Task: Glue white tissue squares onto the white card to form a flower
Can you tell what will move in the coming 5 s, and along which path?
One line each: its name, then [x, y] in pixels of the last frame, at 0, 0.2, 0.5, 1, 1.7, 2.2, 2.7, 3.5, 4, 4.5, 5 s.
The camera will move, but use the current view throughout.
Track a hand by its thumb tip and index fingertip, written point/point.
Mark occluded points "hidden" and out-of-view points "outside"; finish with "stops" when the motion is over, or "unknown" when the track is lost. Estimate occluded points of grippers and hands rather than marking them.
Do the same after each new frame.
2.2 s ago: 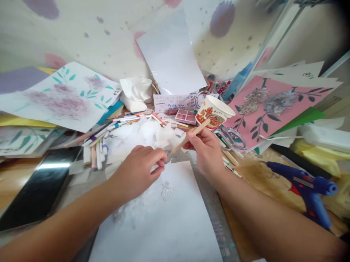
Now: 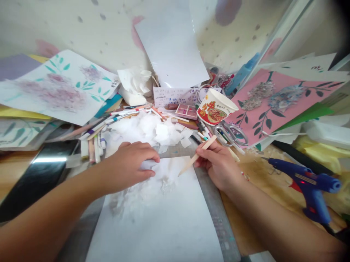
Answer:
wooden craft stick: [197, 155] [196, 154] [194, 152] [176, 144] [174, 152] [172, 155] [172, 157] [183, 132] [187, 132] [190, 131] [191, 137]
white tissue square: [148, 166] [151, 166] [147, 166] [157, 168] [164, 180] [165, 185] hidden hidden hidden hidden hidden
white tissue square: hidden hidden hidden hidden hidden hidden hidden [161, 147] [154, 145] [157, 142] [158, 155]
left hand: [153, 169]/[156, 164] [154, 170]/[154, 168] [150, 165]/[148, 171] [152, 174]/[153, 170] [157, 179]/[157, 181] [157, 179]/[158, 184] [158, 176]/[159, 181] [156, 142]/[158, 145] [149, 144]/[150, 147] [151, 138]/[151, 142] [150, 159]/[147, 168]
right hand: [194, 149]/[198, 152] [195, 148]/[198, 151] [193, 148]/[196, 150] [171, 142]/[176, 145] [168, 151]/[172, 152] [166, 154]/[171, 153] [165, 154]/[170, 153] [182, 128]/[185, 130] [186, 128]/[188, 131] [189, 127]/[190, 129] [189, 133]/[191, 134]

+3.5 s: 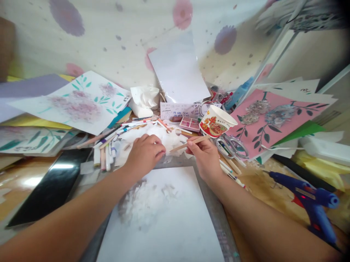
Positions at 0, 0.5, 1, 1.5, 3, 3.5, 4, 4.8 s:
wooden craft stick: [188, 144] [192, 144] [195, 144] [196, 149] [179, 167] [183, 162] [174, 175] [201, 144]
white tissue square: [167, 157] [161, 156] [164, 152] [166, 165] [171, 194] hidden hidden hidden
left hand: [162, 152]/[164, 155] [157, 154]/[157, 157] [159, 149]/[159, 152] [159, 168]/[155, 177] [165, 188]/[165, 193] [160, 185]/[160, 192] [161, 184]/[163, 189] [154, 156]/[156, 151]
right hand: [188, 141]/[190, 142] [192, 141]/[193, 143] [194, 140]/[195, 142] [195, 145]/[196, 147] [175, 166]/[178, 168] [178, 158]/[181, 161] [168, 176]/[173, 182] [201, 138]/[201, 142]

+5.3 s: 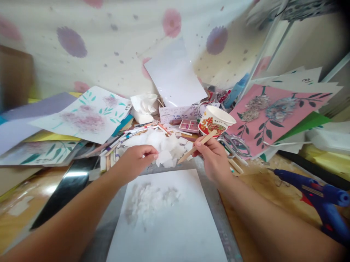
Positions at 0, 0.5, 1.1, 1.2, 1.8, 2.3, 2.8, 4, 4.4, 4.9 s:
wooden craft stick: [197, 146] [193, 147] [187, 148] [188, 148] [189, 152] [190, 173] [184, 179] [181, 170] [184, 167] [184, 169]
white tissue square: hidden [155, 159] [160, 162] [159, 162] [161, 164] [172, 199] [178, 199] hidden hidden hidden
left hand: [156, 153]/[155, 160] [153, 156]/[152, 158] [156, 157]/[149, 168] [156, 159]/[151, 168] [162, 170]/[152, 168] [172, 197]/[170, 201] [177, 196]/[176, 204] [171, 193]/[171, 201] [166, 192]/[168, 197] [154, 164]/[155, 166]
right hand: [196, 142]/[196, 145] [190, 145]/[191, 147] [185, 146]/[186, 147] [188, 146]/[188, 147] [191, 149]/[192, 150] [182, 175]/[186, 184] [177, 183]/[186, 193] [175, 173]/[177, 177] [180, 165]/[183, 167] [177, 168]/[181, 168]

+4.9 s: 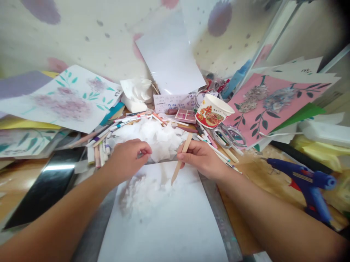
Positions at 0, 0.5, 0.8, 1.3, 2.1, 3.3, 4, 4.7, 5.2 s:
wooden craft stick: [182, 159] [186, 156] [188, 151] [188, 149] [183, 138] [183, 140] [178, 144] [197, 206] [173, 241]
white tissue square: hidden hidden hidden [157, 150] [158, 149] [161, 154] [156, 159] [171, 213] hidden
left hand: [149, 154]/[150, 157] [150, 155]/[153, 157] [148, 152]/[149, 157] [152, 151]/[152, 155] [156, 149]/[149, 159] [152, 155]/[154, 158] [154, 154]/[154, 157] [166, 211]/[169, 217] [150, 162]/[152, 165]
right hand: [174, 157]/[179, 157] [182, 149]/[185, 151] [186, 145]/[189, 147] [186, 141]/[189, 145] [186, 133]/[187, 135] [179, 138]/[181, 141] [177, 142]/[179, 144] [190, 203]/[186, 208] [185, 233]/[166, 239]

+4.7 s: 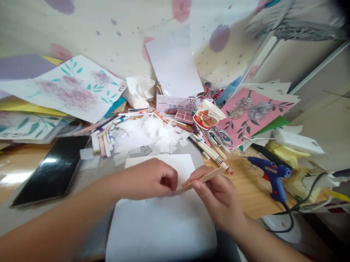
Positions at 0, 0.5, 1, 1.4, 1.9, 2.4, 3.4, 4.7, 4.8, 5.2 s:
wooden craft stick: [198, 182] [177, 210] [176, 204] [210, 206] [205, 208] [205, 198] [205, 186] [201, 183] [201, 184] [209, 185]
white tissue square: hidden [162, 155] [161, 154] [165, 154] [166, 156] [174, 167] [172, 182] stops
left hand: [169, 191]/[172, 196] [154, 153]/[155, 156] [159, 155]/[158, 153] [158, 157]/[158, 159] [161, 155]/[160, 158] [168, 159]/[168, 165] [164, 179]/[166, 179] [171, 172]/[165, 173] [170, 175]/[165, 178] [167, 180]/[166, 187]
right hand: [193, 180]/[190, 183] [186, 205]/[172, 209] [181, 204]/[169, 207] [199, 198]/[193, 193] [193, 199]/[186, 198] [193, 192]/[186, 190] [199, 188]/[192, 182] [195, 184]/[188, 180] [194, 185]/[187, 180] [202, 186]/[196, 181]

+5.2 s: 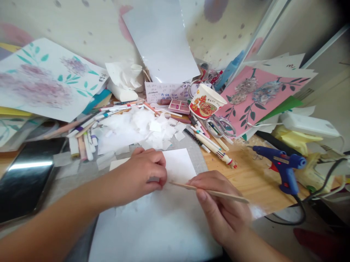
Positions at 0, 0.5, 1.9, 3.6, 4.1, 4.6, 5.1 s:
wooden craft stick: [209, 191] [186, 205] [200, 190] [222, 182] [188, 133] [187, 136] [220, 193]
white tissue square: hidden hidden hidden hidden [160, 144] [164, 146] [177, 191]
left hand: [160, 182]/[159, 191] [158, 182]/[161, 185] [151, 178]/[154, 184] [160, 170]/[159, 174] [152, 149]/[154, 149] [158, 147]/[160, 151] [177, 193]/[179, 191]
right hand: [200, 192]/[192, 188] [180, 197]/[170, 201] [194, 192]/[185, 191] [225, 184]/[213, 181] [185, 128]/[187, 132] [185, 131]/[187, 134] [207, 194]/[200, 194]

